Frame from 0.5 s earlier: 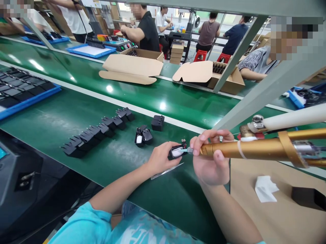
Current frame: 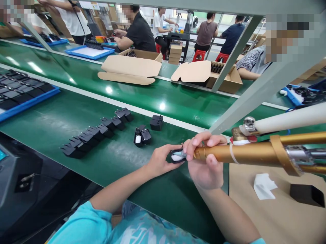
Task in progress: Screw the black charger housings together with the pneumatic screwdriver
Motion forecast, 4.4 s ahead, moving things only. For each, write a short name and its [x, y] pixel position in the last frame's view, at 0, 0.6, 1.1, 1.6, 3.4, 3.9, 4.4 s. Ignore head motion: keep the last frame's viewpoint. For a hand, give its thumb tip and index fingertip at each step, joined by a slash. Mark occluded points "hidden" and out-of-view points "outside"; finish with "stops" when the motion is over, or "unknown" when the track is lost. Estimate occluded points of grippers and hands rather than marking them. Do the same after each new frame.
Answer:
gold pneumatic tool with blue tip: [252, 153] [249, 143] [250, 137] [251, 137] hidden hidden [218, 141]
black charger housing: [177, 156] [173, 149] [174, 145] [171, 148] [155, 123] [155, 129] [155, 115]
left hand: [183, 161]/[181, 148] [176, 156]/[175, 146] [179, 150]/[181, 140] [176, 152]/[182, 147] [158, 132]/[164, 125] [155, 137]/[167, 113] [159, 126]/[155, 101]
right hand: [208, 154]/[210, 147] [212, 144]/[216, 130] [215, 137]/[217, 129] [215, 138]/[219, 126] unknown

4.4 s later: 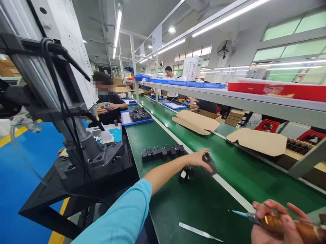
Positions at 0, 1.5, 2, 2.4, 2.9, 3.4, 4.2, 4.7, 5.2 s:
gold pneumatic tool with blue tip: [290, 228] hidden hidden hidden outside outside outside [318, 238] [304, 235]
black charger housing: [208, 161] [168, 167] [164, 177] [168, 177] [210, 155] [219, 162] [199, 143] stops
pair of closed black chargers: [212, 165] [174, 163] [166, 170] [169, 170] [213, 155] [221, 164] [203, 145] stops
black charger housing: [184, 174] [184, 174] [184, 174] [184, 174] [184, 174] [182, 175] [180, 176] [207, 203] [209, 204]
left hand: [210, 173]/[211, 151] [167, 178]/[175, 152] [166, 190]/[172, 162] [166, 190]/[174, 162] [211, 160]/[205, 139] [220, 167]/[211, 149] [182, 185]/[183, 159] [206, 222]/[221, 194] [209, 222]/[218, 200]

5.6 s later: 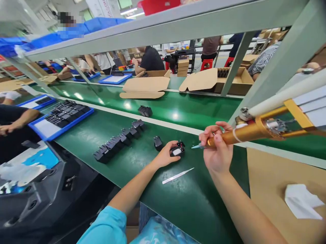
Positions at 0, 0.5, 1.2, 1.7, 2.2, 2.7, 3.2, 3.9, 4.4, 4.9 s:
gold pneumatic tool with blue tip: [246, 134] [243, 138] [244, 138] [242, 141] [241, 143] [241, 141] [245, 135] stops
black charger housing: [177, 150] [179, 152] [180, 152] [186, 155] [187, 157] [186, 155] [175, 151] [175, 150] [175, 152] [175, 154]
left hand: [179, 158]/[179, 144] [184, 156]/[180, 147] [184, 157]/[179, 147] [192, 160]/[187, 149] [195, 161]/[189, 151] [193, 159]/[186, 149] [180, 158]/[177, 145] [176, 152]/[181, 139] [180, 151]/[181, 147] [176, 160]/[177, 142]
right hand: [215, 134]/[218, 125] [211, 141]/[213, 132] [215, 142]/[212, 132] [215, 146]/[211, 133] [212, 148]/[208, 139] [214, 150]/[210, 135] [217, 141]/[216, 127] [217, 139]/[216, 126] [215, 139]/[216, 126] [216, 137]/[216, 125]

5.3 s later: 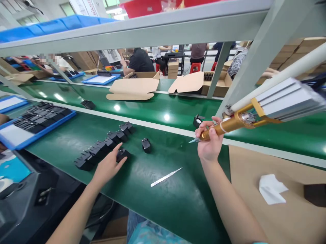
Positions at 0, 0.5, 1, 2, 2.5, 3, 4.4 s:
gold pneumatic tool with blue tip: [230, 124] [236, 122] [229, 124] [222, 135] [220, 139] [219, 139] [220, 136]
black charger housing: [198, 121] [198, 121] [185, 131] [164, 158] stops
left hand: [126, 155]/[121, 143] [180, 134]/[173, 114] [184, 138]/[180, 117] [170, 165]/[169, 154] [170, 161]/[168, 152] [172, 160]/[169, 152] [169, 163]/[169, 152]
right hand: [212, 128]/[214, 119] [216, 126]/[218, 118] [210, 128]/[213, 120] [199, 139]/[198, 128] [199, 144]/[195, 136] [199, 145]/[195, 133] [199, 144]/[199, 129]

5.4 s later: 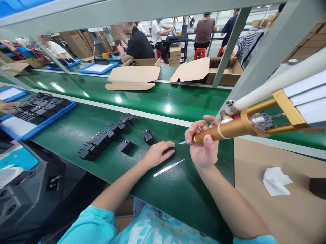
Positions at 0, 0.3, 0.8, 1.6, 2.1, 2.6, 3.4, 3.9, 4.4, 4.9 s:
gold pneumatic tool with blue tip: [232, 129] [232, 129] [233, 129] [235, 125] [237, 118] [236, 117] [234, 131] [232, 136] [233, 137] [231, 140]
black charger housing: [169, 149] [167, 150] [170, 151] [131, 147] stops
black charger housing: hidden hidden hidden hidden [223, 109] [202, 112] [160, 150] [159, 151] [160, 154] [168, 155]
left hand: [173, 151]/[176, 147] [173, 151]/[174, 146] [173, 155]/[175, 145] [134, 147]/[132, 136] [192, 124]/[188, 109] [203, 122]/[199, 105] [170, 156]/[169, 147] [173, 154]/[170, 145] [174, 156]/[169, 146] [180, 157]/[176, 146]
right hand: [206, 135]/[206, 119] [205, 134]/[205, 119] [206, 133]/[206, 120] [206, 129]/[209, 116] [218, 120]/[222, 113] [215, 120]/[219, 112] [205, 134]/[204, 121] [208, 142]/[201, 128] [209, 143]/[200, 130] [209, 149]/[199, 131]

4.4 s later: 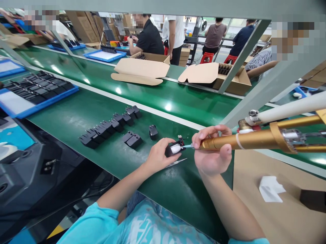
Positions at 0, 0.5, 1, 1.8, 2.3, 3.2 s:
black charger housing: [175, 148] [181, 151] [184, 151] [173, 144] [172, 147] [169, 148]
left hand: [178, 153]/[175, 143] [184, 155]/[181, 145] [189, 155]/[185, 144] [177, 148]/[180, 140] [175, 150]/[181, 141] [173, 155]/[178, 147]
right hand: [228, 143]/[217, 130] [229, 148]/[217, 131] [226, 150]/[215, 133] [225, 142]/[219, 126] [222, 142]/[218, 126] [222, 140]/[218, 126]

